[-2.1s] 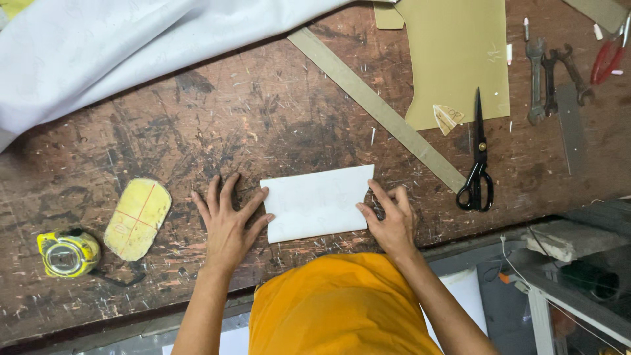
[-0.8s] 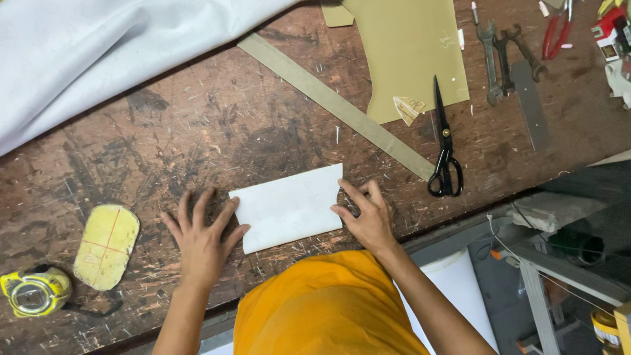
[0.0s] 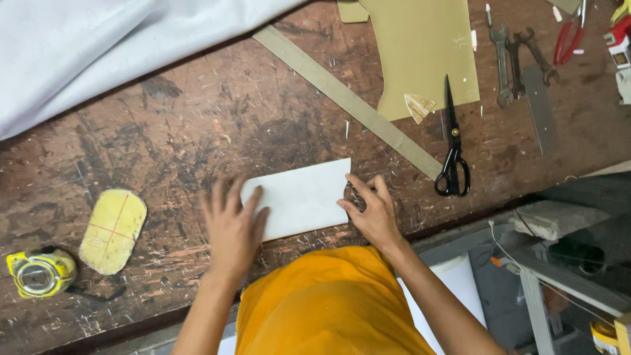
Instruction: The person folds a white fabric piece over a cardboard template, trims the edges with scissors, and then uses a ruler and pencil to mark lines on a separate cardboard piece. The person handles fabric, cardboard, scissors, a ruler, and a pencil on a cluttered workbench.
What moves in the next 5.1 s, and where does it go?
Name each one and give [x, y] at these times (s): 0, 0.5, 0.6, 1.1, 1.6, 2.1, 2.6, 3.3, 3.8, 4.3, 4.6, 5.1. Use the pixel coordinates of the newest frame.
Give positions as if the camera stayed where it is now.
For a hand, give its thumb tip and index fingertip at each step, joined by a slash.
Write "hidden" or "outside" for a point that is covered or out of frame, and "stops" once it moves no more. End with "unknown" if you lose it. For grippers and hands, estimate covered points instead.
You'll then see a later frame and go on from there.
tan fabric piece with white backing: [298, 200] [298, 200] [298, 200] [298, 200] [296, 200] [298, 200] [332, 271] [339, 276] [333, 279] [337, 282] [316, 260] [287, 318]
black tailor's scissors: [454, 141] [454, 141] [454, 141] [454, 141] [454, 141] [454, 141] [454, 141] [454, 141] [454, 141] [454, 141] [454, 141] [445, 129]
left hand: [270, 213]/[262, 192] [322, 223]/[324, 189] [322, 222]/[325, 187] [321, 222]/[324, 187] [322, 221]/[326, 186] [336, 225]/[330, 189] [308, 217]/[307, 210] [266, 226]/[261, 214] [263, 231]/[258, 208] [279, 239]/[284, 223] [270, 249]/[273, 238] [296, 258]/[289, 251]
right hand: [340, 204]/[349, 176] [341, 206]/[352, 175] [341, 213]/[352, 185] [342, 219]/[353, 211] [345, 227]/[342, 216] [341, 205]/[340, 198] [378, 225]/[366, 205] [427, 221]/[410, 203] [429, 227]/[428, 205] [447, 215]/[447, 195] [434, 180]/[425, 162] [444, 94]/[460, 77]

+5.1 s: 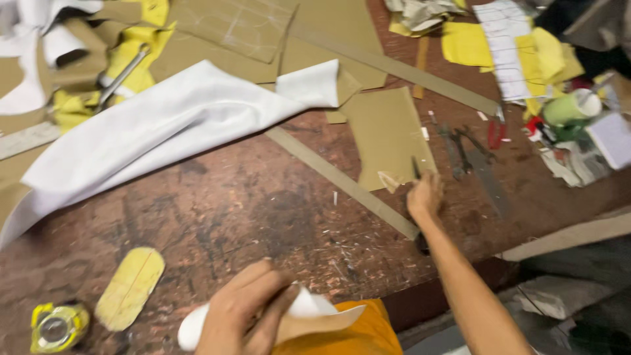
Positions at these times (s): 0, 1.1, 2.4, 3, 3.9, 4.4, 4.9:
tan fabric piece with white backing: [286, 316] [281, 309] [278, 297] [267, 269] [310, 234] [295, 249] [311, 260]
black tailor's scissors: [419, 202] [375, 301] [355, 262] [354, 230] [297, 257] stops
left hand: [293, 292]/[288, 285] [319, 313]/[315, 310] [310, 303]/[305, 302] [301, 265]/[295, 259] [246, 267]/[246, 253] [288, 267]/[284, 250] [292, 263]/[283, 262]
right hand: [414, 175]/[424, 163] [352, 314]/[353, 297] [359, 270]/[362, 284] [321, 236]/[317, 206] [381, 205]/[372, 205] [312, 240]/[306, 234] [359, 212]/[350, 203]

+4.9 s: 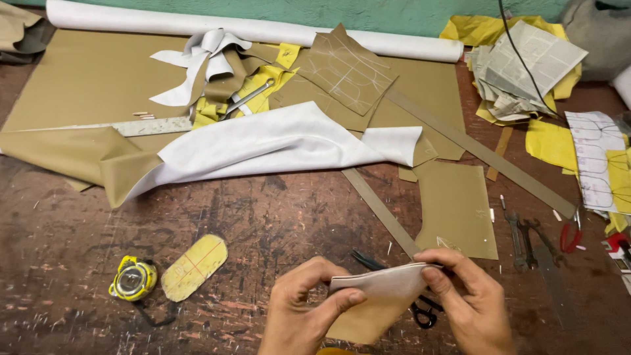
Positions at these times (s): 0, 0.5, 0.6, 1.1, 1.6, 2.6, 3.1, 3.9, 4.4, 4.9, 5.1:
tan fabric piece with white backing: [375, 299] [374, 294] [376, 293] [367, 292] [360, 295] [352, 318] [329, 318] [320, 310] [302, 322] stops
black tailor's scissors: [396, 286] [396, 286] [396, 286] [396, 286] [396, 286] [396, 286] [410, 276] [395, 302] outside outside outside
left hand: [360, 295]/[351, 291] [340, 278]/[345, 264] [337, 277]/[341, 262] [334, 278]/[338, 270] [319, 276]/[322, 267] [371, 325]/[369, 300] [350, 313]/[350, 307] [336, 295]/[333, 289] [336, 308]/[337, 304] [322, 310]/[323, 310] [326, 315]/[328, 311]
right hand: [428, 270]/[419, 259] [427, 282]/[425, 266] [429, 283]/[429, 267] [422, 282]/[420, 267] [424, 290]/[420, 275] [372, 312]/[371, 307] [411, 303]/[411, 290] [390, 334]/[389, 333] outside outside outside

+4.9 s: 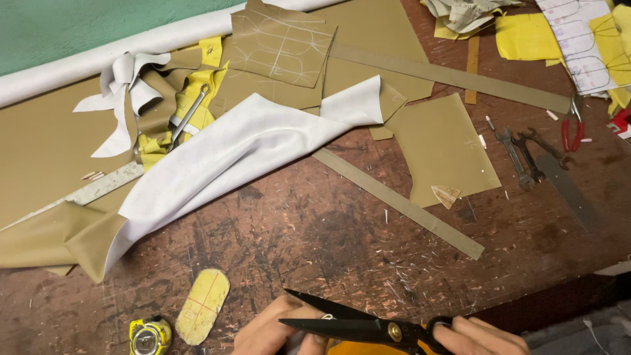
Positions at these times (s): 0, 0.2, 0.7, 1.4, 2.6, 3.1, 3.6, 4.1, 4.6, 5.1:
tan fabric piece with white backing: [301, 337] [299, 340] [297, 329] [312, 252] [305, 253] [309, 265] [312, 259] stops
black tailor's scissors: [392, 331] [395, 335] [414, 292] [507, 219] [497, 193] stops
long tan ruler strip: [398, 202] [398, 202] [398, 202] [398, 202] [387, 206] [375, 237] [332, 287] stops
left hand: [320, 318]/[322, 316] [323, 324]/[324, 319] [314, 318]/[312, 308] [375, 324]/[382, 308] [334, 287]/[304, 274] [294, 292]/[276, 280] [311, 267]/[289, 257] [312, 270]/[289, 261] stops
right hand: [456, 345]/[446, 322] [456, 347]/[452, 327] [449, 349]/[444, 313] [501, 252]/[519, 242] [441, 251]/[440, 222] [443, 267]/[438, 261] [428, 318]/[417, 303] [419, 341]/[400, 301] stops

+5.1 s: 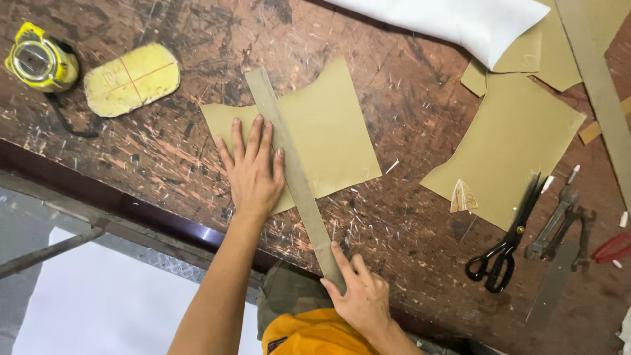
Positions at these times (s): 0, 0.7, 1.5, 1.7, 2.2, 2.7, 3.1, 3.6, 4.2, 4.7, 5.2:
long tan ruler strip: [298, 181] [299, 181] [295, 167] [299, 182] stops
small white chalk pencil: [547, 184] [547, 184] [547, 184] [547, 184] [547, 184] [559, 178] [300, 131] [286, 102] [341, 205] [326, 196] [306, 148]
left hand: [281, 150]/[269, 122] [282, 150]/[274, 122] [293, 193]/[268, 128] [291, 196]/[264, 121] [288, 191]/[258, 110] [290, 194]/[265, 120] [295, 199]/[272, 123] [300, 198]/[278, 124] [303, 199]/[279, 123] stops
right hand: [323, 283]/[335, 243] [323, 284]/[336, 245] [321, 285]/[333, 250] [342, 267]/[349, 242] [561, 197]/[579, 182] [548, 171]/[553, 165] [303, 129]/[302, 120] [289, 99]/[286, 88] [349, 205]/[344, 200] [330, 193]/[329, 189] [301, 142]/[298, 139]

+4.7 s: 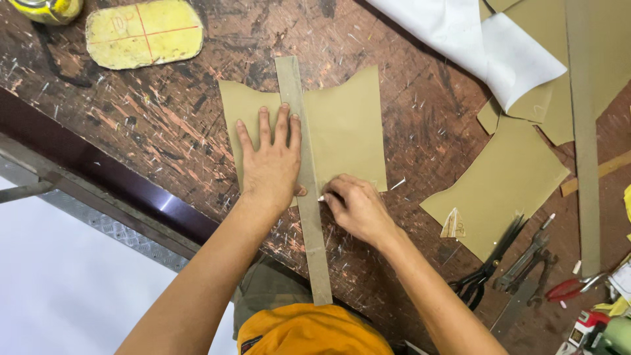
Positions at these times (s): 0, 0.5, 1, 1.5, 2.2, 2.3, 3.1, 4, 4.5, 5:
tan fabric piece with white backing: [308, 141] [308, 141] [308, 141] [308, 141] [308, 141] [308, 141] [307, 136] [304, 165] stops
long tan ruler strip: [305, 180] [305, 180] [305, 180] [305, 180] [305, 180] [305, 180] [344, 155] [367, 183] [332, 184] [336, 184]
small white chalk pencil: [322, 198] [314, 148] [319, 87] [309, 105] [369, 257] [355, 261] hidden hidden hidden hidden
left hand: [299, 197]/[292, 116] [301, 198]/[293, 119] [298, 198]/[293, 120] [299, 197]/[293, 117] [298, 189]/[292, 114] [296, 171]/[281, 107] [279, 174]/[266, 136] [302, 170]/[301, 124] [326, 148]/[316, 112] [332, 147]/[321, 108]
right hand: [328, 196]/[327, 192] [312, 141]/[309, 137] [321, 82]/[320, 78] [309, 104]/[306, 95] [369, 233]/[359, 243] [352, 240]/[342, 247] [342, 232]/[357, 213] [368, 251]/[384, 222] [326, 261]/[343, 234] [331, 261]/[347, 233]

